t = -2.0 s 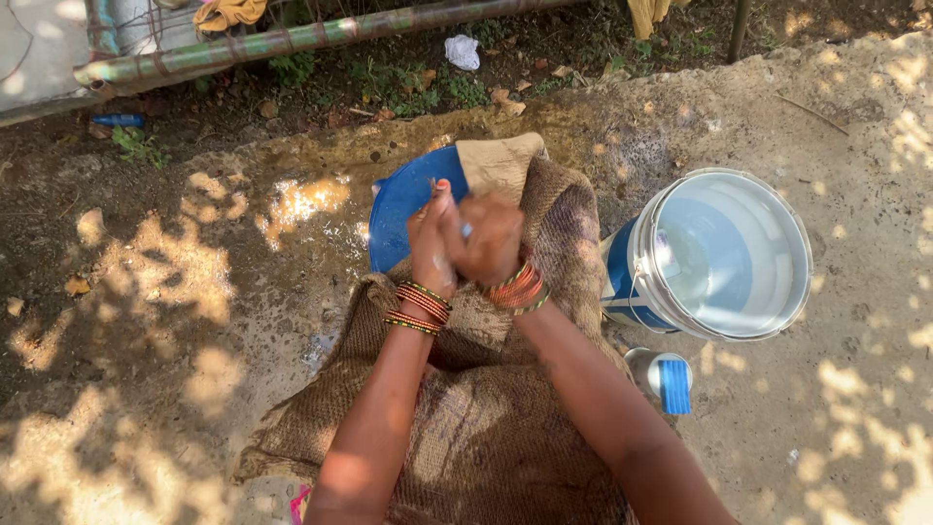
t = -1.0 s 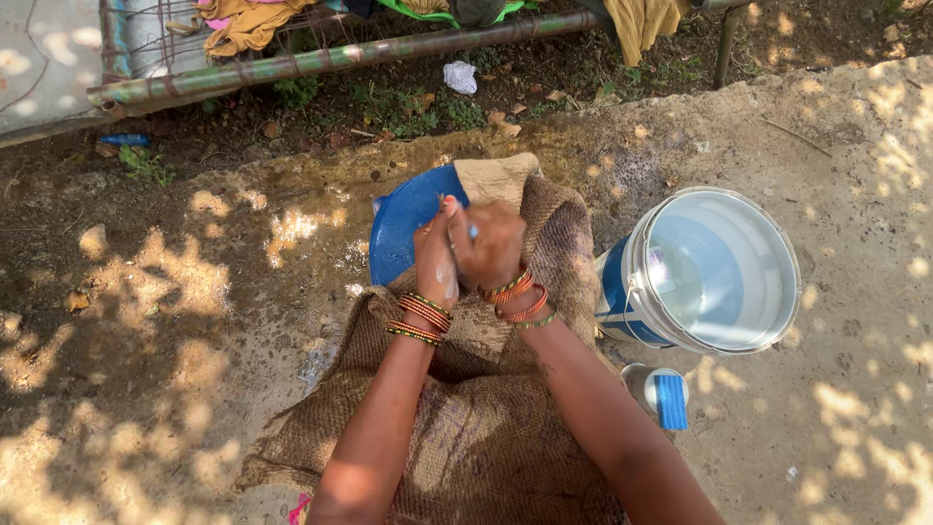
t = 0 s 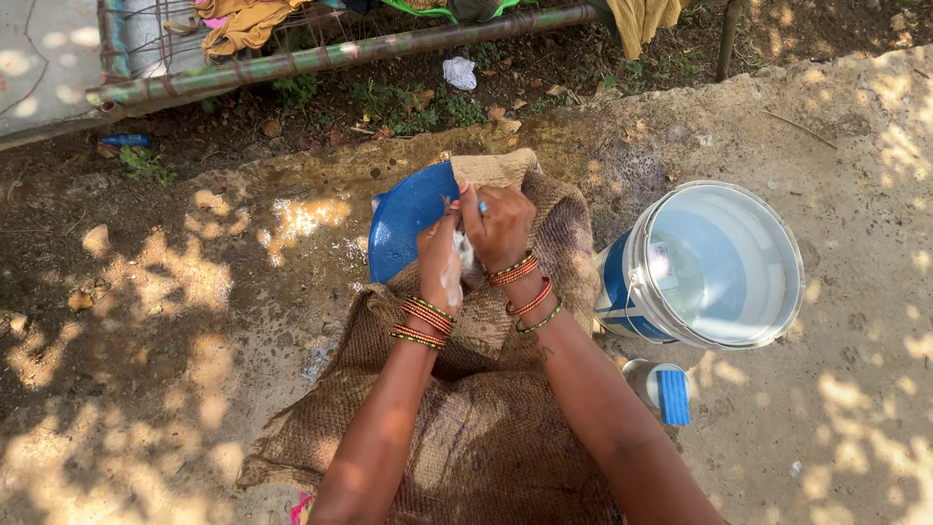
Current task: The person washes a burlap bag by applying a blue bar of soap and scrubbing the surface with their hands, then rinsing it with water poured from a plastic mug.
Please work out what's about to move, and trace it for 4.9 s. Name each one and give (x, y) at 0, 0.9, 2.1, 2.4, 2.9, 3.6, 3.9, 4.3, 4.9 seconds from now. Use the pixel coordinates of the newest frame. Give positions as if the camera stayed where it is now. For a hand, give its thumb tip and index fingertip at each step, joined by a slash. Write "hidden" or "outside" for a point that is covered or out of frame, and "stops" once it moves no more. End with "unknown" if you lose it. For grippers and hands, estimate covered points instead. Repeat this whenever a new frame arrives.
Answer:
left hand: (452, 211)/(466, 213) (422, 213)/(447, 203) (450, 206)/(463, 206) (454, 206)/(471, 214) (421, 216)/(442, 200) (432, 214)/(449, 197) (440, 212)/(448, 179) (431, 214)/(443, 191) (444, 198)/(459, 204)
right hand: (460, 191)/(470, 219) (432, 224)/(444, 243) (454, 203)/(467, 231) (463, 188)/(468, 212) (432, 234)/(450, 255) (440, 222)/(455, 248) (441, 222)/(457, 242) (432, 228)/(449, 249) (450, 206)/(463, 231)

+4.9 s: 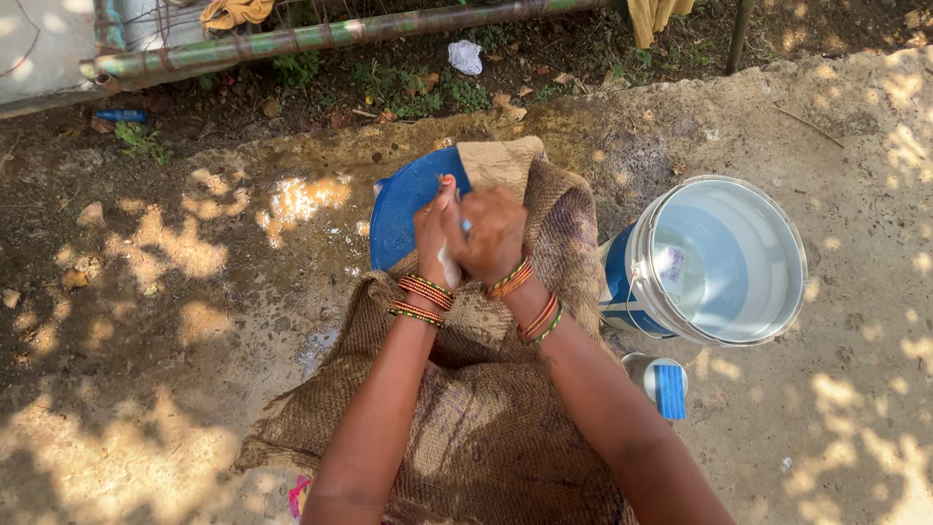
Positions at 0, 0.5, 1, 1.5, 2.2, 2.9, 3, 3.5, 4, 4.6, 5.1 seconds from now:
left hand: (446, 183)/(461, 190) (439, 196)/(452, 189) (456, 183)/(474, 195) (445, 194)/(458, 186) (379, 179)/(430, 158) (422, 179)/(451, 164) (394, 180)/(428, 153) (407, 177)/(429, 149) (451, 191)/(465, 175) (476, 200)/(485, 183) (465, 202)/(485, 185)
right hand: (453, 192)/(465, 218) (443, 203)/(453, 225) (462, 181)/(467, 207) (447, 206)/(455, 228) (406, 234)/(409, 181) (433, 219)/(435, 164) (414, 230)/(416, 169) (432, 205)/(442, 154) (487, 155)/(496, 123) (496, 149)/(501, 113) (490, 153)/(488, 117)

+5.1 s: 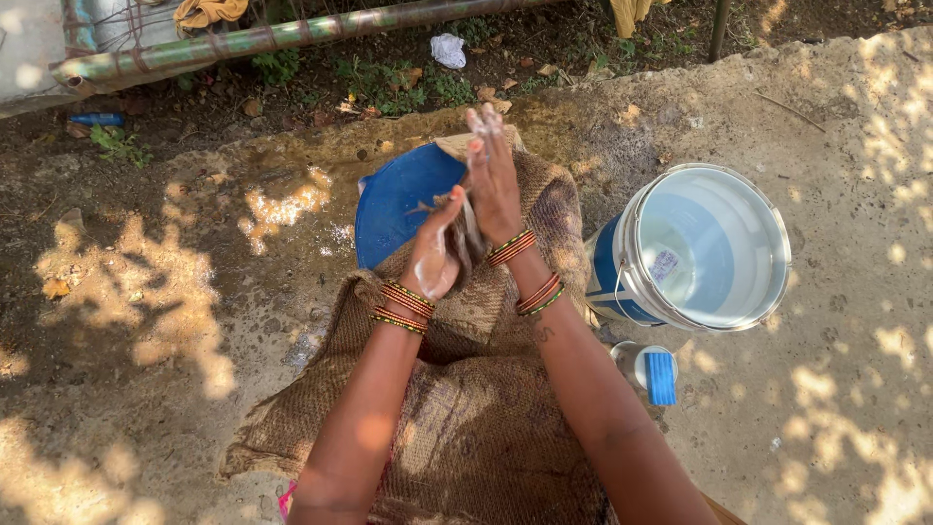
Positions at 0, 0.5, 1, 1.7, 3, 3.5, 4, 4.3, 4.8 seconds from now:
left hand: (456, 194)/(477, 178) (405, 175)/(434, 185) (373, 172)/(413, 149) (389, 174)/(427, 154) (451, 195)/(463, 171) (375, 169)/(415, 152) (367, 168)/(404, 145) (474, 198)/(477, 182) (460, 194)/(470, 175)
right hand: (481, 145)/(478, 109) (418, 185)/(416, 137) (411, 221)/(412, 164) (413, 200)/(406, 149) (454, 166)/(446, 122) (409, 213)/(411, 164) (391, 241)/(400, 184) (484, 145)/(484, 115) (475, 143)/(479, 122)

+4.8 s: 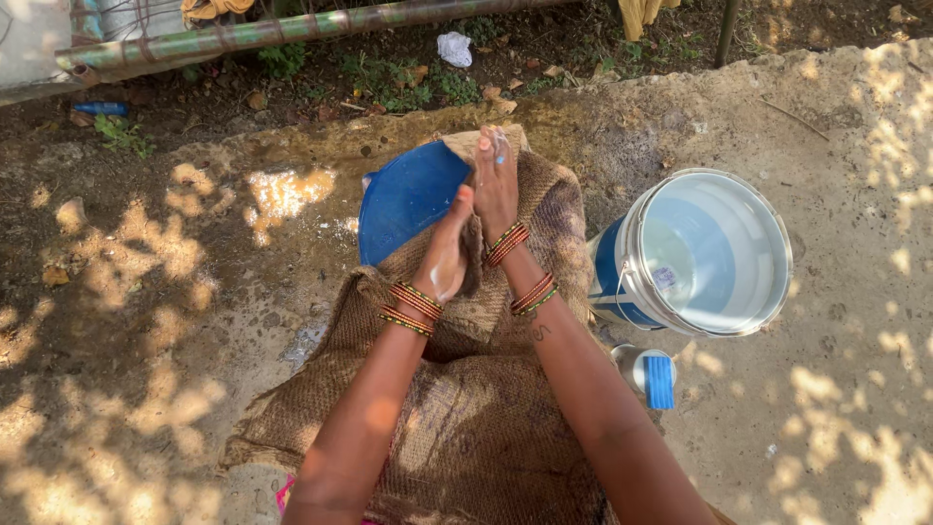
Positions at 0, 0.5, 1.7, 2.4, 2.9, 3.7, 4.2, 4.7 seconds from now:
left hand: (461, 196)/(470, 177) (454, 193)/(450, 192) (526, 233)/(462, 157) (520, 250)/(508, 203) (488, 237)/(478, 226) (439, 177)/(431, 171) (420, 156)/(434, 200) (455, 177)/(430, 180)
right hand: (477, 144)/(480, 123) (437, 183)/(421, 179) (520, 138)/(511, 171) (459, 187)/(445, 175) (471, 148)/(453, 150) (440, 200)/(438, 162) (450, 177)/(482, 216) (477, 164)/(499, 182)

